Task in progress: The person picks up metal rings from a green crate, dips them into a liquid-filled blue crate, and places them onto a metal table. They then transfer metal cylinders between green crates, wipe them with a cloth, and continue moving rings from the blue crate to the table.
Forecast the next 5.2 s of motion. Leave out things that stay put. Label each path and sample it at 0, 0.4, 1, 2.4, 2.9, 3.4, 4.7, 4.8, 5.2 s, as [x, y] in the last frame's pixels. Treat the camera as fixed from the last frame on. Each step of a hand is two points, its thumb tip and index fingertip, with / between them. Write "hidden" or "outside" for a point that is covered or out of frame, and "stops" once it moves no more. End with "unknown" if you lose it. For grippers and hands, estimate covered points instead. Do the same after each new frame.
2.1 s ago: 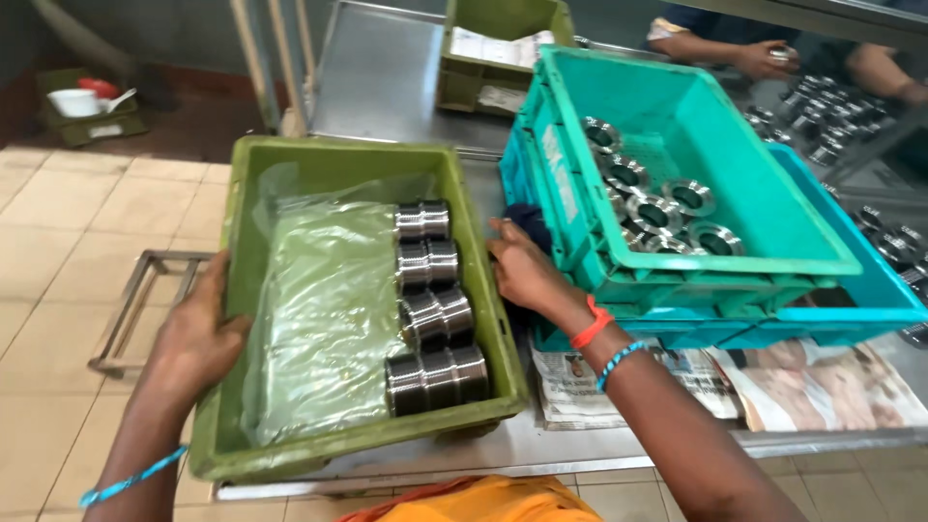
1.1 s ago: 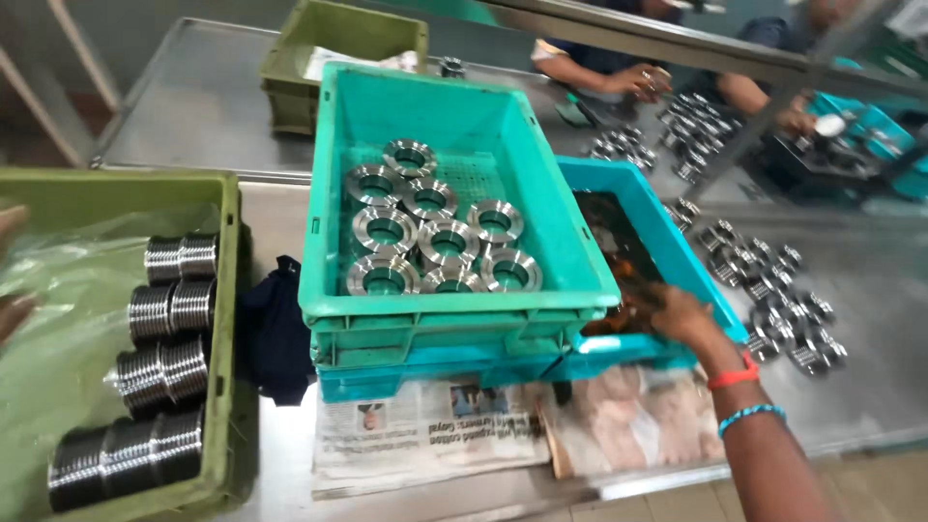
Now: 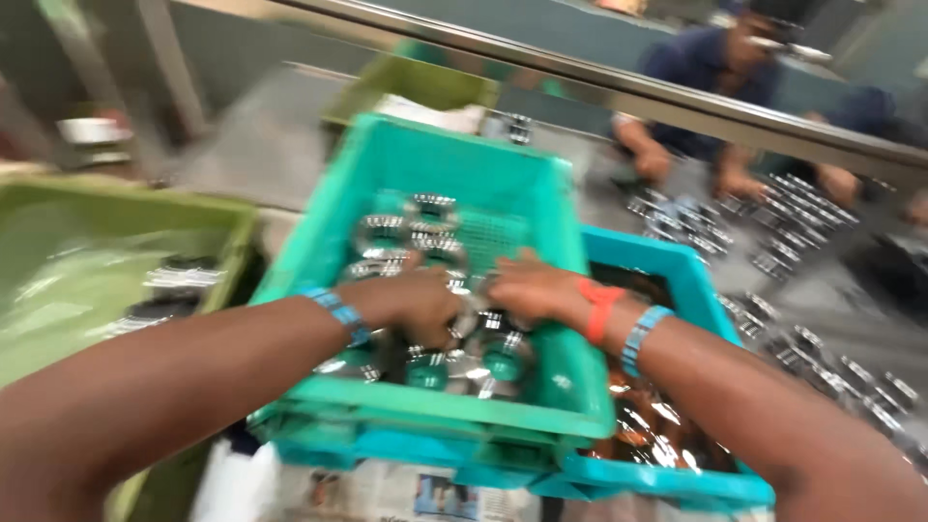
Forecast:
threaded steel ring: [458, 312] [450, 309] [492, 250] outside outside stops
threaded steel ring: [490, 287] [495, 289] [537, 229] [132, 401] [134, 400] [123, 399] [177, 406] [175, 401] [116, 445]
threaded steel ring: [435, 252] [435, 252] [435, 252] [435, 252] [435, 252] [435, 252] [341, 140] [330, 126] [127, 258]
threaded steel ring: [374, 273] [374, 273] [374, 273] [374, 273] [374, 273] [374, 273] [306, 209] [298, 202] [99, 323]
left hand: [444, 348]/[444, 331] [448, 338]/[442, 337] [458, 238]/[465, 234] [51, 423]/[46, 452] [107, 397]/[90, 394] [104, 389]/[121, 384] [140, 390]/[145, 357] [137, 391]/[142, 352] [86, 317]/[112, 314]
right hand: [515, 312]/[495, 302] [495, 299]/[494, 288] [559, 216]/[541, 168] [98, 376]/[124, 342] [378, 210]/[390, 176] [475, 279]/[459, 239] unknown

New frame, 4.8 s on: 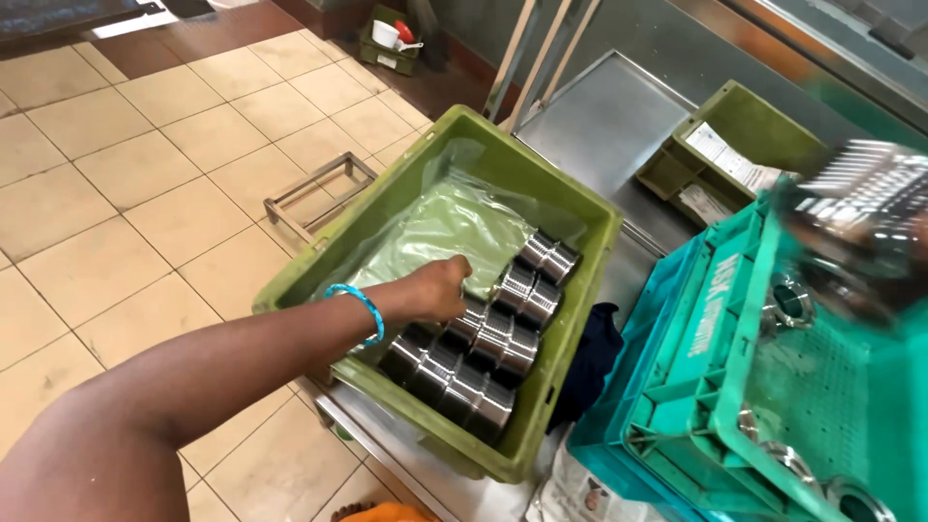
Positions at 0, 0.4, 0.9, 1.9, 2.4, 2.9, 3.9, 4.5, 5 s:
threaded steel ring: [465, 320] [493, 346] stops
threaded steel ring: [863, 196] [496, 187] [487, 213] [540, 258] stops
threaded steel ring: [856, 276] [468, 236] [464, 246] [522, 298] stops
threaded steel ring: hidden hidden hidden [785, 454] [822, 386] [772, 215] [477, 345] stops
threaded steel ring: [858, 503] hidden hidden [849, 471] [866, 442] [820, 240] [507, 294] stops
threaded steel ring: [790, 302] [790, 302] [790, 302] [790, 302] [790, 302] [790, 302] [790, 302] [810, 320] [821, 404]
threaded steel ring: [816, 331] [816, 331] [816, 331] [816, 331] [816, 331] [816, 331] [816, 331] [764, 341] [785, 358]
left hand: [455, 300]/[463, 268] [453, 222]/[455, 224] [475, 185]/[492, 217] [438, 334]/[411, 307] [460, 331]/[441, 319] [461, 341]/[438, 323] [412, 305]/[418, 282] [453, 331]/[448, 307] [451, 312]/[444, 289]
right hand: [802, 269]/[778, 242] [482, 253]/[486, 231] [481, 273]/[461, 246] outside/[765, 456] [839, 417]/[826, 402] [768, 277]/[744, 242] unknown

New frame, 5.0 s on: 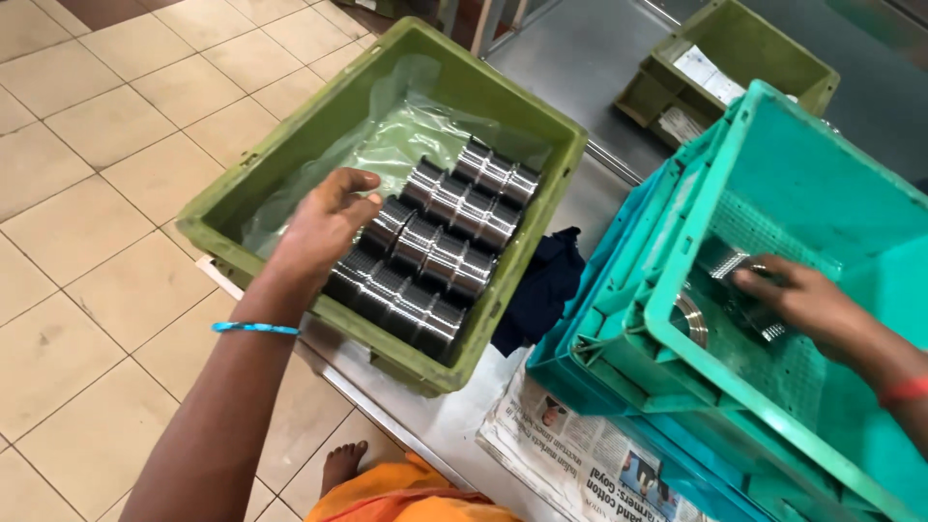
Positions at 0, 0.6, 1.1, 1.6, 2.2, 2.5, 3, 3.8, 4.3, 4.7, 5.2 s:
threaded steel ring: [761, 312] [617, 199] [506, 212] [391, 226] [391, 226] [391, 226] [391, 226] hidden hidden hidden hidden
threaded steel ring: [725, 265] [543, 195] [331, 253] [349, 273] [349, 273] [349, 273] [349, 273] hidden hidden hidden hidden
threaded steel ring: [687, 319] [687, 319] [687, 319] [687, 319] [711, 345] [734, 336] [799, 187] [429, 166] hidden hidden hidden
left hand: [378, 198]/[378, 183] [332, 161]/[352, 156] [282, 125]/[314, 122] [288, 161]/[317, 166] [324, 170]/[337, 169] [348, 174]/[359, 171] [380, 195]/[389, 193] [369, 192]/[376, 180] unknown
right hand: [740, 276]/[742, 269] [590, 224]/[588, 182] [334, 276]/[340, 255] [665, 186]/[663, 120] [731, 418]/[700, 364] [779, 383]/[745, 337] [866, 168]/[865, 134] [418, 171]/[411, 155] [851, 459]/[888, 434] outside outside

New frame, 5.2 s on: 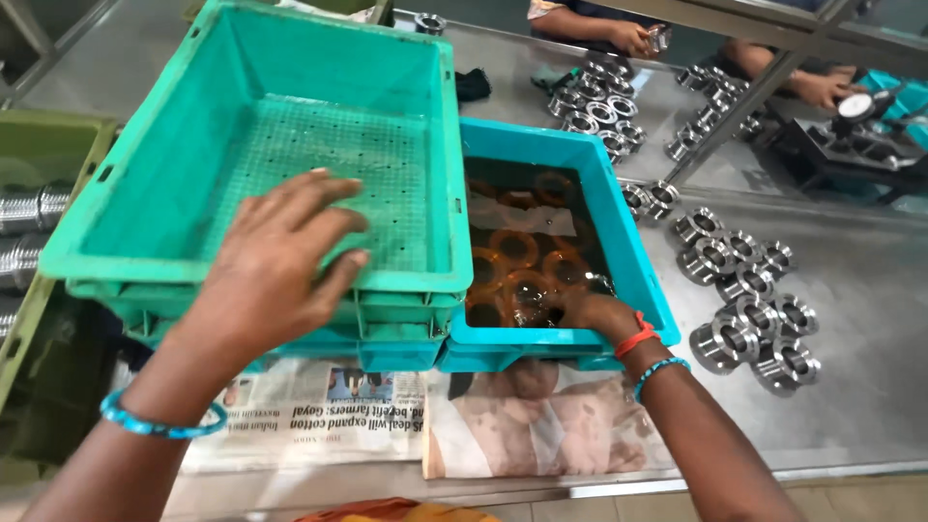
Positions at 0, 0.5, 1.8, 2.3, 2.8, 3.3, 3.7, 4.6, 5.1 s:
threaded steel ring: hidden hidden [298, 210] [283, 226] stops
threaded steel ring: hidden hidden hidden hidden hidden [514, 254] [539, 252] [298, 122] [310, 178]
threaded steel ring: hidden hidden hidden hidden hidden [580, 262] [629, 240] [406, 94] [384, 172]
left hand: [363, 267]/[364, 239] [348, 242]/[344, 208] [238, 203]/[218, 159] [271, 222]/[260, 173] [544, 336]/[552, 312] [501, 284]/[492, 266] [527, 243]/[511, 254] [310, 116]/[292, 110] [311, 177]/[298, 175]
right hand: [558, 335]/[542, 298] [554, 325]/[551, 311] [308, 192]/[306, 183] [519, 239]/[508, 210] [558, 309]/[537, 259] [585, 270]/[576, 233] [653, 228]/[651, 199] [410, 85]/[398, 65] [391, 173]/[356, 164]

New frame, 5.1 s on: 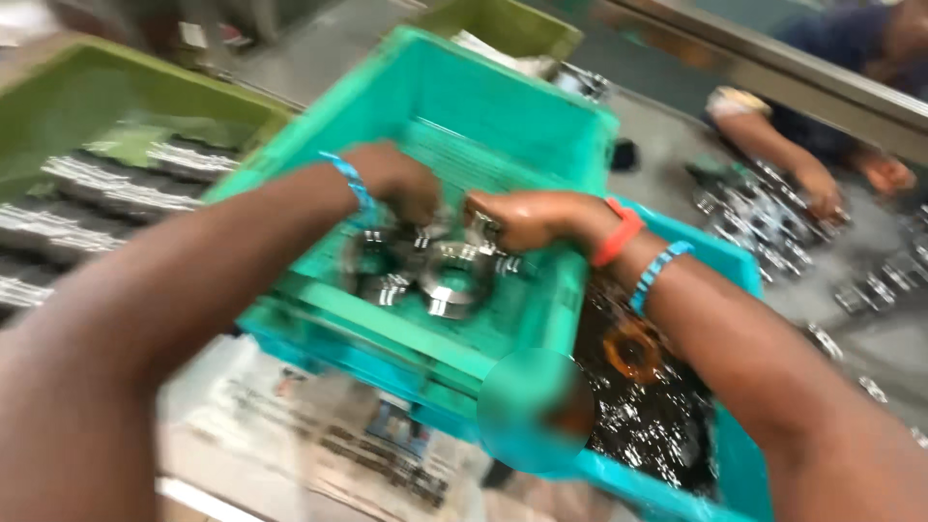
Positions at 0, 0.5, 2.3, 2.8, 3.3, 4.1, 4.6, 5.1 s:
threaded steel ring: hidden hidden hidden hidden hidden [596, 261] [632, 287] [730, 111]
threaded steel ring: hidden hidden hidden hidden hidden [681, 393] [664, 400] [711, 287]
threaded steel ring: hidden hidden hidden hidden hidden [620, 396] [618, 405] [707, 361]
left hand: [421, 226]/[411, 219] [662, 453]/[661, 434] unknown
right hand: [501, 242]/[469, 224] [645, 376]/[638, 338] unknown

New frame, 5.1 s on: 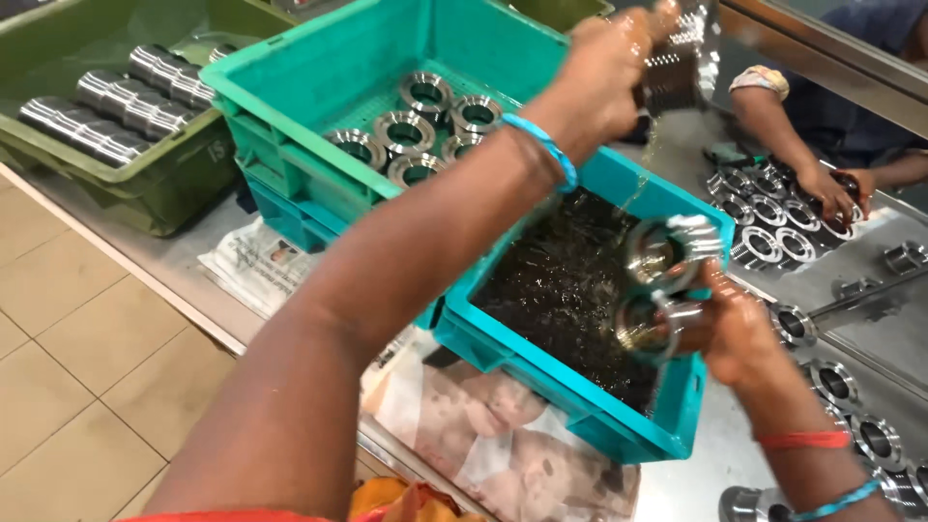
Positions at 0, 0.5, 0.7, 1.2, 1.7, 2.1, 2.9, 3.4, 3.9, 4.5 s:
threaded steel ring: [676, 58] [364, 76] [346, 114] [335, 116] [335, 111] [353, 108] [533, 141] [532, 113] [538, 91] [527, 141]
threaded steel ring: [671, 251] [627, 25] [477, 22] [447, 88] [433, 88] stops
threaded steel ring: [660, 325] [635, 100] [531, 75] [497, 117] [487, 110] [479, 104] stops
threaded steel ring: [665, 274] [665, 274] [665, 274] [665, 274] [665, 274] [665, 274] [656, 277] [646, 290] [686, 315] [679, 323]
left hand: [674, 15]/[659, 34] [380, 46]/[372, 20] [349, 101]/[345, 70] [340, 114]/[339, 88] [334, 118]/[335, 94] [362, 109]/[359, 78] [541, 118]/[542, 100] [551, 141]/[560, 88] [521, 147]/[571, 93] [503, 153]/[552, 129]
right hand: [714, 263]/[676, 275] outside/[613, 10] [476, 3]/[486, 18] [429, 74]/[448, 82] [421, 85]/[438, 78] [455, 62]/[463, 44] [640, 286]/[644, 254] [632, 308]/[636, 270] [702, 289]/[720, 262] [699, 288]/[731, 265]

